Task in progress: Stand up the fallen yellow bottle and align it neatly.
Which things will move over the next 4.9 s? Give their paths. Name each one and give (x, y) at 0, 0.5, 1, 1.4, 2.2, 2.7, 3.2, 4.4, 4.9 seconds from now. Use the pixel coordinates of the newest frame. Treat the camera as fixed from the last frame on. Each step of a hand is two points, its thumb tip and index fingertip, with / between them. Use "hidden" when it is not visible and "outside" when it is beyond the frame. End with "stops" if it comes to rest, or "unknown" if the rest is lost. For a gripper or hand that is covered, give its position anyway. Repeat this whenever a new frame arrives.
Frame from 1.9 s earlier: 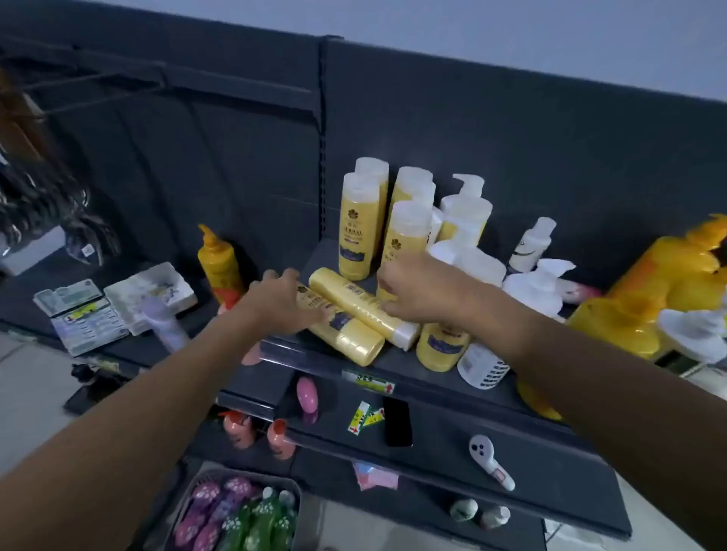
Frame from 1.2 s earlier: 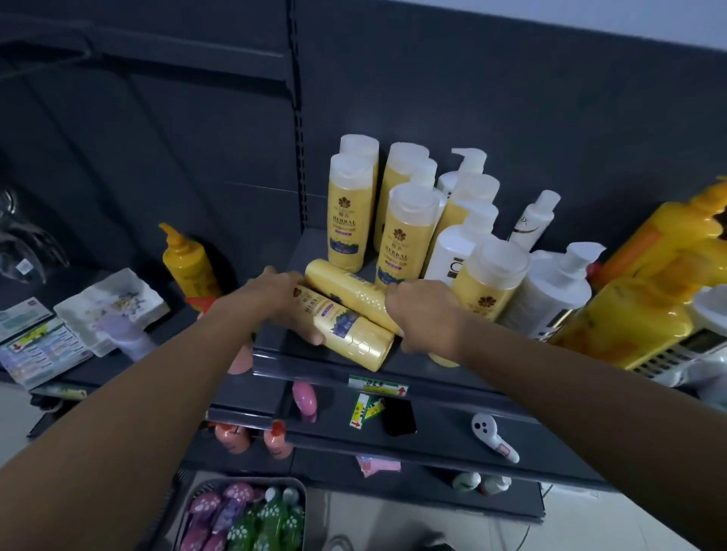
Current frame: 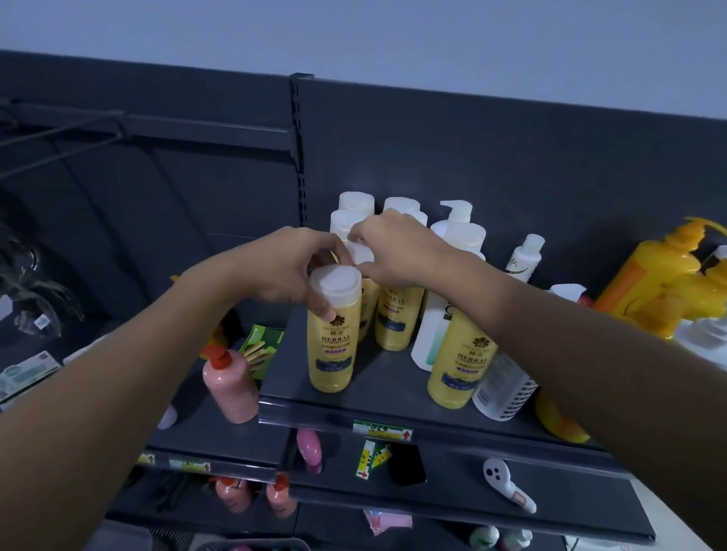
yellow Herbal shampoo bottle: (366, 295) (362, 272) (355, 288) stops
yellow Herbal shampoo bottle: (467, 352) (467, 352) (475, 349) (469, 347) (404, 338) stops
yellow Herbal shampoo bottle: (463, 241) (463, 241) (463, 241) (463, 241) (463, 241) (463, 241) (459, 248) (428, 245) (426, 234)
white Clear pump bottle: (423, 239) (423, 239) (423, 239) (423, 239) (423, 239) (423, 239) (424, 252) (412, 120) (474, 136)
left hand: (333, 318)/(348, 267) (336, 321)/(345, 273) (385, 300)/(388, 252) (363, 319)/(372, 273) (348, 313)/(366, 269) (423, 210)/(420, 201) (426, 237)/(425, 220) (439, 3)/outside (511, 23)/(514, 17)
right hand: (359, 260)/(362, 246) (346, 254)/(345, 227) (467, 288)/(480, 272) (471, 323)/(466, 282) (399, 307)/(401, 267) (456, 212)/(457, 197) (460, 248)/(449, 219) (417, 238)/(428, 222) (498, 225)/(504, 197)

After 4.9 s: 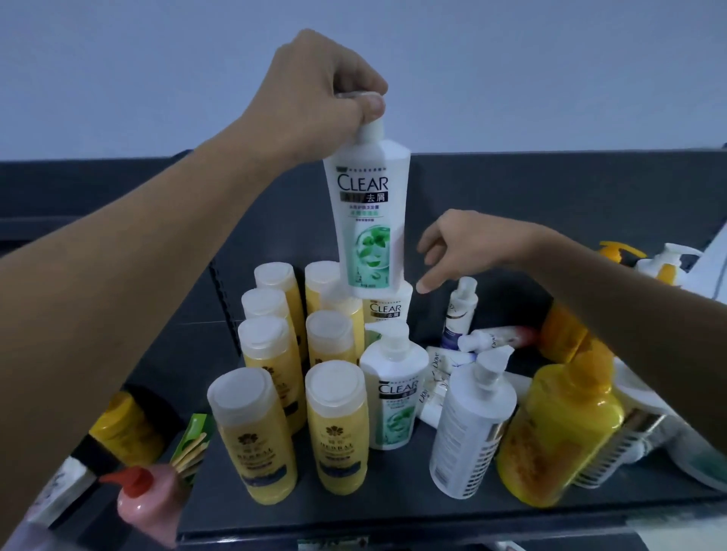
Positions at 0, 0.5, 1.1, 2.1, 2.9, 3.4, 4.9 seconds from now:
yellow Herbal shampoo bottle: (338, 427) (338, 427) (338, 427) (338, 427) (338, 427) (338, 427) (316, 444)
white Clear pump bottle: (368, 207) (405, 270) (386, 317) (373, 331) hidden hidden (371, 320)
white Clear pump bottle: (393, 390) (393, 390) (393, 390) (393, 390) (388, 388) (389, 387) (389, 373)
white Clear pump bottle: (699, 437) (699, 437) (699, 437) (699, 437) outside outside (398, 453)
left hand: (376, 97)/(380, 88) (412, 188)/(422, 187) (397, 269)/(399, 252) (391, 304)/(391, 281) (401, 346)/(408, 323) (401, 341)/(407, 311) (337, 420)/(332, 355)
right hand: (417, 290)/(421, 254) (479, 300)/(486, 288) (505, 302)/(506, 287) (707, 332)/(702, 317) outside outside (385, 403)/(379, 364)

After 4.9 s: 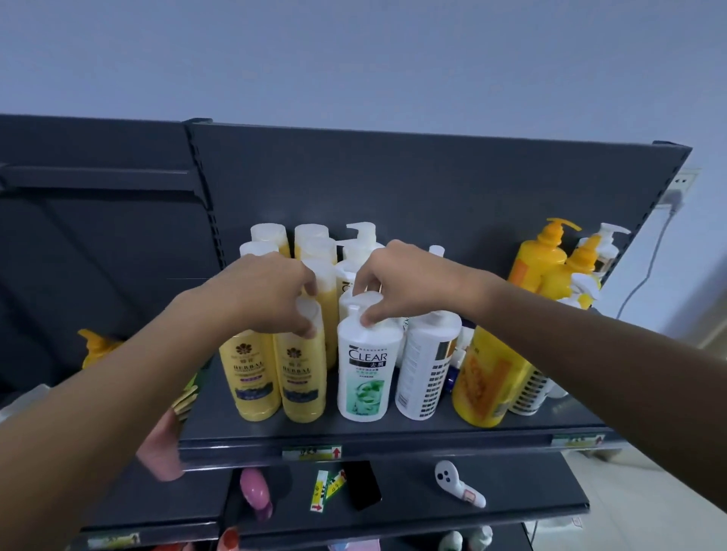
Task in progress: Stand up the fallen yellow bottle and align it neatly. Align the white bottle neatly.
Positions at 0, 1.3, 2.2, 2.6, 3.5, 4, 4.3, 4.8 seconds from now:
yellow Herbal shampoo bottle: (301, 362) (321, 356) stops
white Clear pump bottle: (367, 361) (389, 352) stops
white and gold pump bottle: (428, 361) (509, 305) outside (659, 271) (649, 286) stops
white and gold pump bottle: (545, 369) (545, 369) (545, 369) (545, 369) (557, 350) (552, 351) stops
white and gold pump bottle: (588, 364) (588, 364) (588, 364) (588, 364) (588, 364) (591, 370) (588, 369) (623, 351)
orange-yellow pump bottle: (496, 369) (496, 369) (496, 369) (513, 357) (613, 348) stops
left hand: (319, 331)/(316, 287) (411, 258)/(428, 254) (562, 278)/(539, 276) (556, 295)/(525, 283) (619, 282)/(590, 280) (598, 279)/(590, 282) (605, 280)/(591, 281) (601, 278)/(572, 283)
right hand: (358, 319)/(355, 294) (530, 238)/(532, 231) outside (647, 234)/(656, 229) (658, 290)/(661, 279) (645, 353)/(650, 356) (640, 341)/(637, 345) (673, 295)/(666, 298)

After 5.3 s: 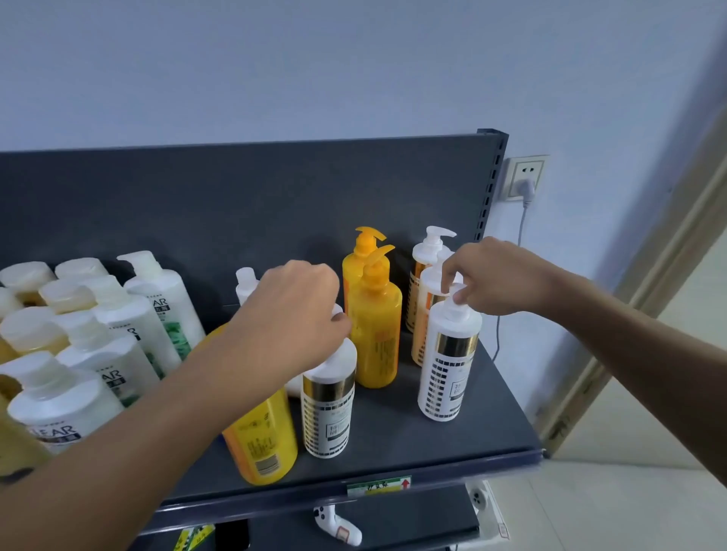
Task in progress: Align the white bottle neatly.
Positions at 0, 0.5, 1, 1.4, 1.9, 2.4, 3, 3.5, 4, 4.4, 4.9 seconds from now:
white and gold pump bottle: (328, 394) (413, 394) (451, 389) (442, 380) stops
white and gold pump bottle: (450, 356) (454, 342) (456, 322) (433, 323) stops
orange-yellow pump bottle: (257, 426) (257, 426) (257, 426) (257, 426) (235, 408) (266, 399) (342, 392) (386, 385) (376, 374) stops
orange-yellow pump bottle: (375, 325) (375, 325) (375, 325) (375, 325) (372, 326) (374, 327) (378, 322) (379, 297) (370, 317) stops
small white and blue Dove bottle: (195, 400) (195, 400) (195, 400) (195, 400) (195, 400) (195, 400) (195, 400) (195, 400) (195, 400) (195, 400) (183, 419)
left hand: (336, 304)/(315, 317) (428, 315)/(414, 315) (480, 314)/(463, 303) (428, 309)/(413, 282) (257, 349)/(245, 316) (279, 331)/(265, 307) (361, 327)/(345, 295) (404, 319)/(388, 288) (339, 358)/(327, 330) (231, 388)/(230, 390) (220, 435)/(225, 450)
right hand: (454, 292)/(442, 287) (448, 290)/(443, 280) (460, 288)/(451, 288) (408, 253)/(407, 245) (363, 285)/(351, 259) (362, 288)/(359, 267) (356, 288)/(356, 262) (363, 282)/(360, 264) (338, 286)/(335, 262) (232, 335)/(238, 321) (205, 390)/(221, 370)

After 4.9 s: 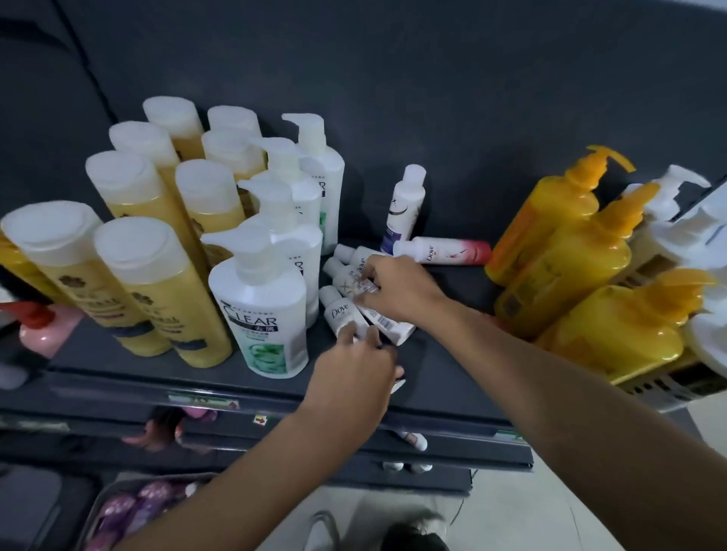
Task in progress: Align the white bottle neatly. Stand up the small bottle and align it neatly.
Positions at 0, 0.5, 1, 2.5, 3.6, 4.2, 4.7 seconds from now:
small white and blue Dove bottle: (350, 327) (365, 351) (376, 350) (383, 299) (359, 330) (357, 319) (357, 319)
small white Lux bottle: (373, 304) (381, 309) (406, 293) (418, 313) (413, 325) stops
small white and blue Dove bottle: (363, 258) (363, 258) (363, 258) (363, 258) (363, 258) (363, 258) (386, 275)
small white and pink Dove bottle: (451, 317) (451, 317) (451, 317) (451, 317) (451, 317) (463, 332) (467, 343)
left hand: (396, 357)/(379, 365) (394, 349)/(356, 313) (405, 352)/(370, 309) (396, 307)/(381, 247) (386, 326)/(374, 277) (384, 266)/(383, 250) (364, 279)/(366, 263)
right hand: (355, 298)/(365, 278) (373, 296)/(379, 291) (399, 302)/(396, 261) (421, 330)/(418, 288) (467, 304)/(441, 270) (427, 317)/(429, 294) (420, 326)/(437, 302)

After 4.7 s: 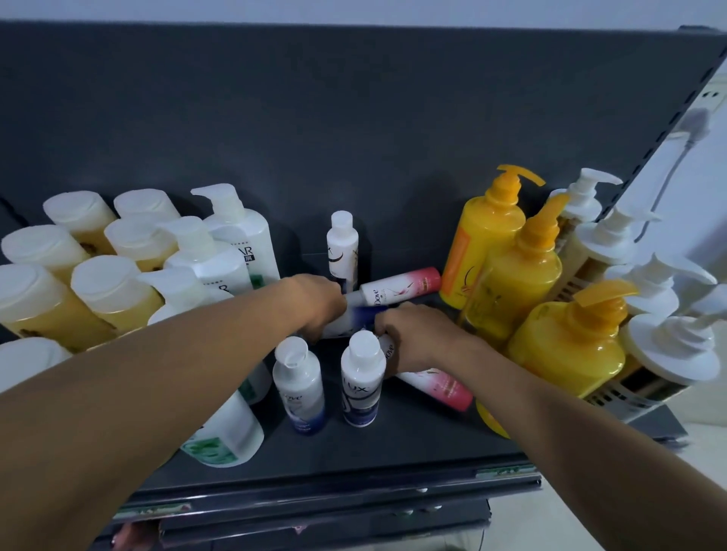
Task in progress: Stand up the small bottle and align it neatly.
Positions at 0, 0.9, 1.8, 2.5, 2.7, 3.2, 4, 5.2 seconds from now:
small white and blue Dove bottle: (341, 322) (353, 306) (337, 324) (292, 321) stops
small white and pink Dove bottle: (429, 381) (443, 363) (442, 378) (449, 369) stops
small white and pink Dove bottle: (394, 287) (394, 287) (394, 287) (394, 287) (375, 300) (375, 297) (423, 302) (455, 353)
small white Lux bottle: (342, 251) (342, 251) (342, 251) (342, 251) (331, 264) (331, 255) (342, 302) (376, 327)
left hand: (314, 334)/(314, 316) (360, 309)/(358, 282) (342, 330)/(349, 298) (328, 308)/(301, 290) (327, 235)/(322, 232) (335, 215)/(341, 214) (371, 262)/(337, 256) (297, 277)/(287, 261)
right hand: (376, 374)/(390, 345) (433, 370)/(431, 318) (446, 395)/(440, 344) (396, 311)/(407, 291) (370, 290)/(380, 279) (386, 299)/(380, 292) (427, 303)/(430, 272) (364, 278)/(371, 241)

